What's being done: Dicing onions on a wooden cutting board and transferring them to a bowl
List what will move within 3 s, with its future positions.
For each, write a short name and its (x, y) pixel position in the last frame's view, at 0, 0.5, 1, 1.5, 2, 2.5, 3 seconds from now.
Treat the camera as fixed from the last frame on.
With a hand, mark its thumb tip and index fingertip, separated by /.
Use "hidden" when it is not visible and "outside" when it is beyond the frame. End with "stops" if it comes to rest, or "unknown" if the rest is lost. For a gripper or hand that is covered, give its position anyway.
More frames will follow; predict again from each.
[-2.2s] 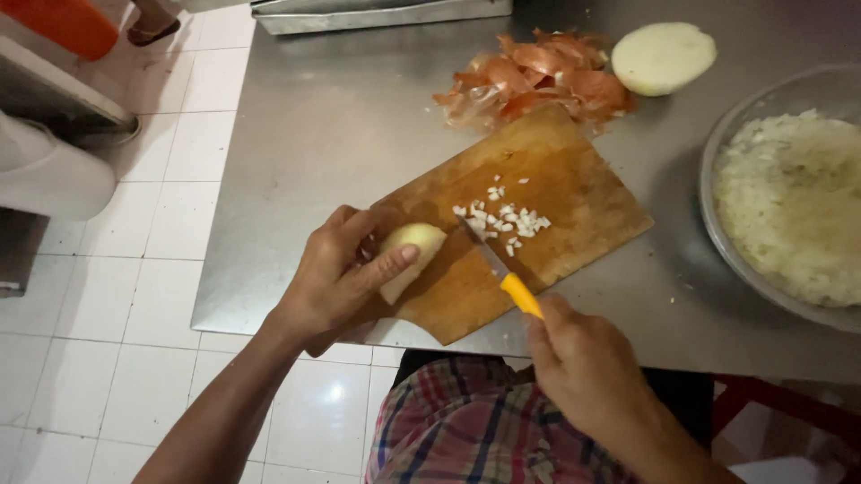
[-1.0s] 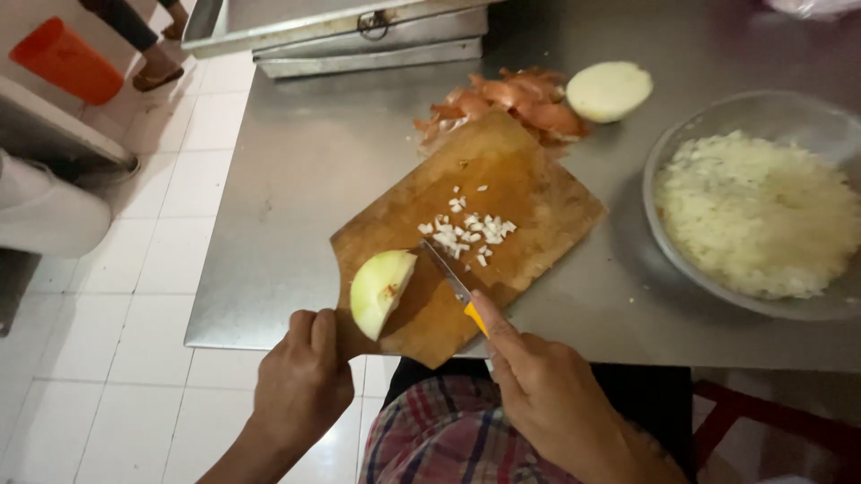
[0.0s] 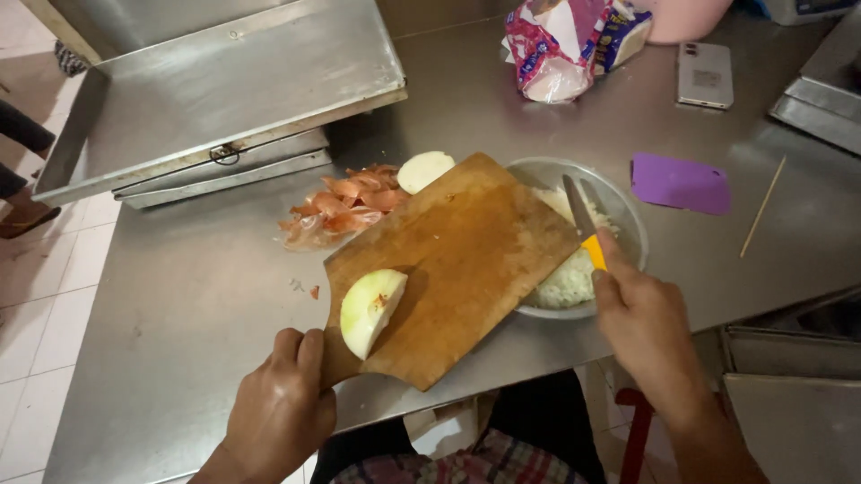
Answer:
yellow-handled knife: (591, 242) (606, 234) (612, 275) (611, 328) (675, 388) (709, 325) (647, 356)
wooden cutting board: (444, 269) (409, 282) (377, 305) (348, 325) (363, 322) stops
peeled onion wedge: (370, 309) (325, 331) (303, 351) (284, 368) (292, 367) stops
left hand: (311, 395)/(317, 359) (273, 418)/(289, 358) unknown
right hand: (598, 279)/(599, 233) (611, 273)/(619, 232) (633, 307)/(623, 317) (642, 365)/(614, 366) (689, 399)/(672, 413) (718, 376)/(708, 386) (663, 412)/(660, 396)

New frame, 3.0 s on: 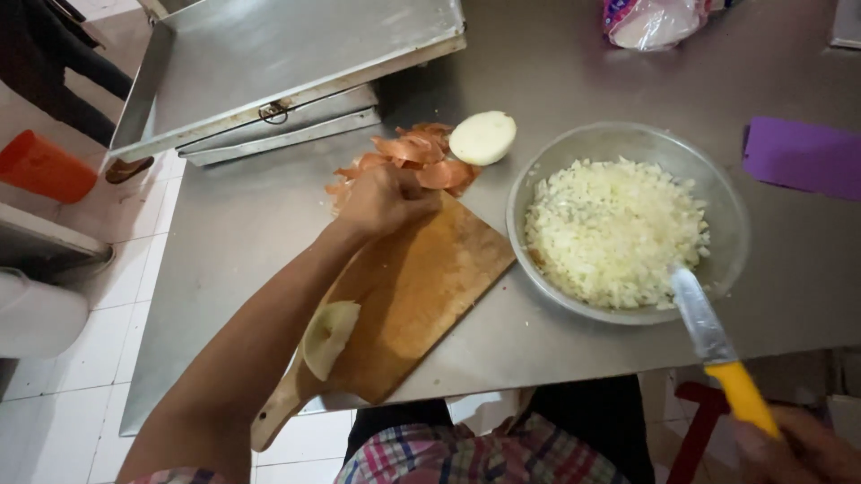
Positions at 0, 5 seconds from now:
left hand: (427, 204)/(402, 213) (342, 291)/(377, 254)

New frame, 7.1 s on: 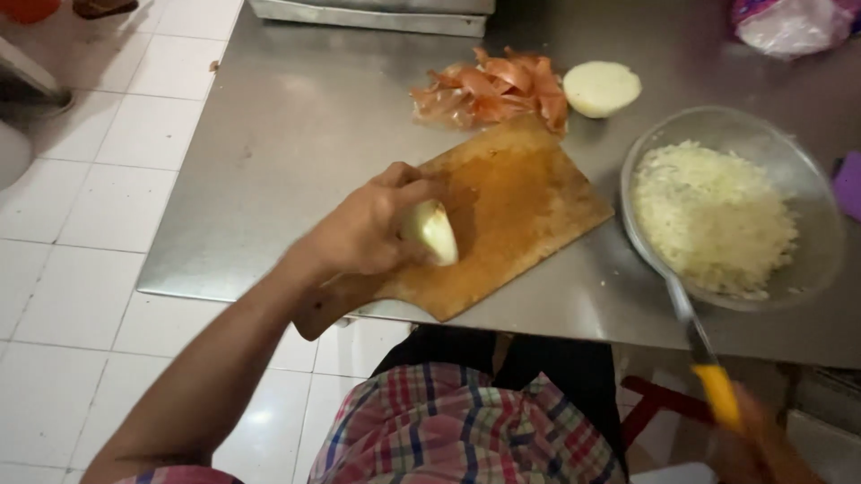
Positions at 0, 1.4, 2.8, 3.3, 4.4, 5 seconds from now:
yellow-handled knife: (708, 368) (528, 278) (488, 307) (478, 293) (548, 256) (539, 314)
peeled onion wedge: (430, 231) (447, 224) (480, 233) (484, 239) (508, 230) (501, 257)
left hand: (434, 265)/(442, 203) (433, 218)/(439, 212) (449, 249)/(439, 262) (452, 257)/(446, 274) (466, 246)/(495, 220) (475, 255)/(474, 231)
right hand: (733, 431)/(732, 389) (543, 322)/(543, 306) (508, 354)/(495, 291) (512, 370)/(488, 285) (574, 302)/(561, 238) (540, 369)/(548, 306)

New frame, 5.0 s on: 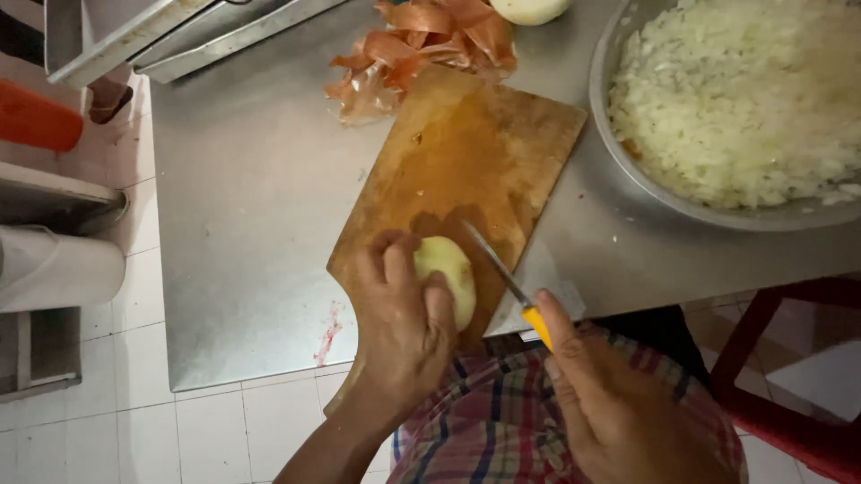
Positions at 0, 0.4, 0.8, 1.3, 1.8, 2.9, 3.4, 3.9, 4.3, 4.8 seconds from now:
yellow-handled knife: (530, 312) (499, 351) (488, 334) (476, 314) (460, 300) (495, 302) (474, 299) (461, 295) stops
peeled onion wedge: (444, 280) (424, 278) (417, 267) (415, 268) (422, 266) (423, 258) (428, 258) (405, 261) (413, 259) (416, 254)
left hand: (426, 276)/(420, 246) (471, 332)/(414, 228) (461, 304)/(382, 226) (445, 299)/(383, 233) (446, 308)/(394, 228) (435, 290)/(394, 243) (435, 290)/(391, 242) (409, 289)/(374, 237) (437, 297)/(414, 267) (404, 282)/(404, 273)
right hand: (548, 378)/(538, 300) (523, 381)/(535, 363) (507, 367)/(540, 370) (487, 347)/(524, 347) (479, 341)/(497, 323) (510, 328)/(541, 349) (483, 322)/(511, 338) (471, 316)/(493, 343) (468, 318)/(483, 340) (471, 324)/(489, 329)

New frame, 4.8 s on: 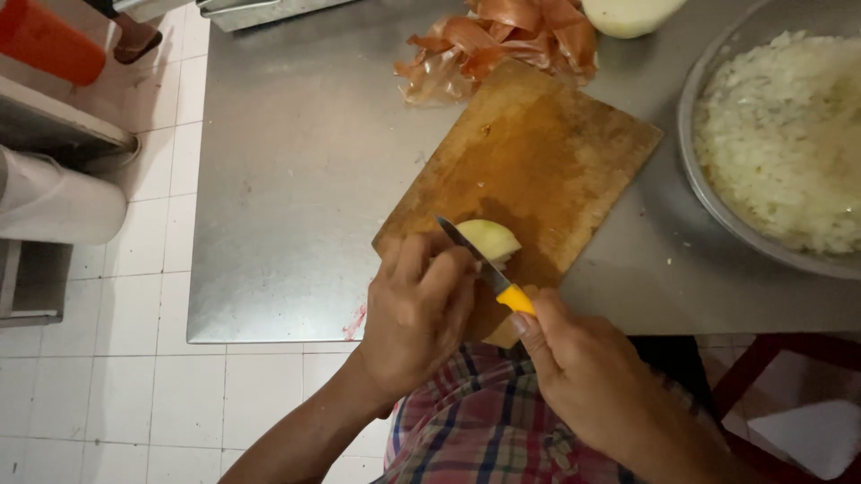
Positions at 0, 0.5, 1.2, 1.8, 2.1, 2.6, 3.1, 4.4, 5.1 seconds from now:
yellow-handled knife: (509, 293) (522, 312) (494, 301) (495, 293) (550, 286) (586, 292) (585, 302) (570, 276) (571, 290)
peeled onion wedge: (484, 243) (494, 243) (489, 241) (474, 253) (465, 256) (465, 256) (467, 221) (508, 216) (498, 205)
left hand: (468, 269)/(469, 260) (492, 271)/(497, 246) (467, 262)/(466, 269) (439, 241)/(441, 247) (416, 121)/(419, 112) (444, 304)/(498, 215) (469, 241)/(465, 190) (488, 243)/(521, 198) (488, 217)/(476, 176)
right hand: (516, 322)/(529, 330) (527, 340)/(541, 367) (492, 335)/(513, 362) (491, 320)/(508, 341) (551, 319)/(552, 347) (590, 325)/(586, 352) (594, 337)/(612, 372) (575, 321)/(578, 322) (582, 328)/(580, 331)

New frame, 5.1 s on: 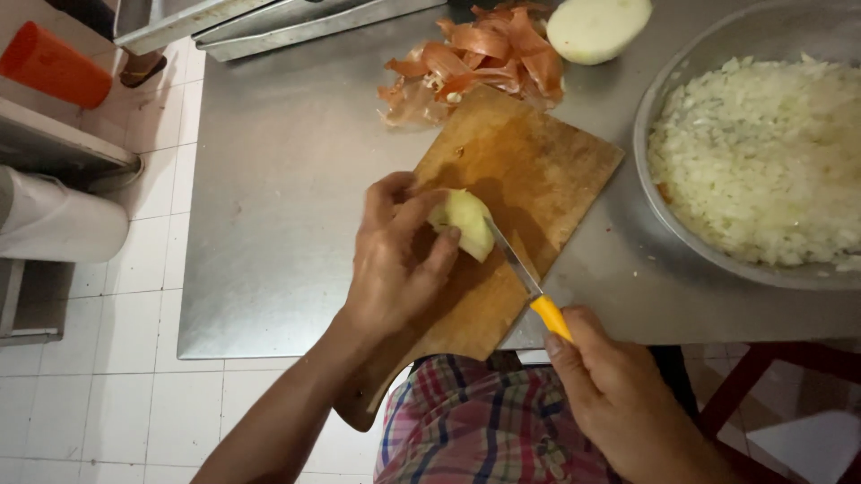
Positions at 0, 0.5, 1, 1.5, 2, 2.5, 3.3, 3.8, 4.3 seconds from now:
yellow-handled knife: (541, 302) (532, 276) (544, 275) (552, 298) (492, 336) (487, 338) (847, 327) (743, 320) (529, 254)
left hand: (456, 233)/(445, 194) (459, 229)/(437, 193) (438, 289)/(448, 276) (431, 292)/(430, 291) (426, 293)/(426, 288) (437, 303)/(445, 278) (728, 241)/(733, 218) (608, 148)/(644, 98) (478, 251)/(458, 196)
right hand: (551, 339)/(550, 342) (541, 313)/(542, 268) (555, 315)/(549, 297) (569, 348)/(561, 292) (526, 402)/(493, 334) (548, 403)/(492, 332) outside (762, 371)/(768, 307) (541, 302)/(527, 237)

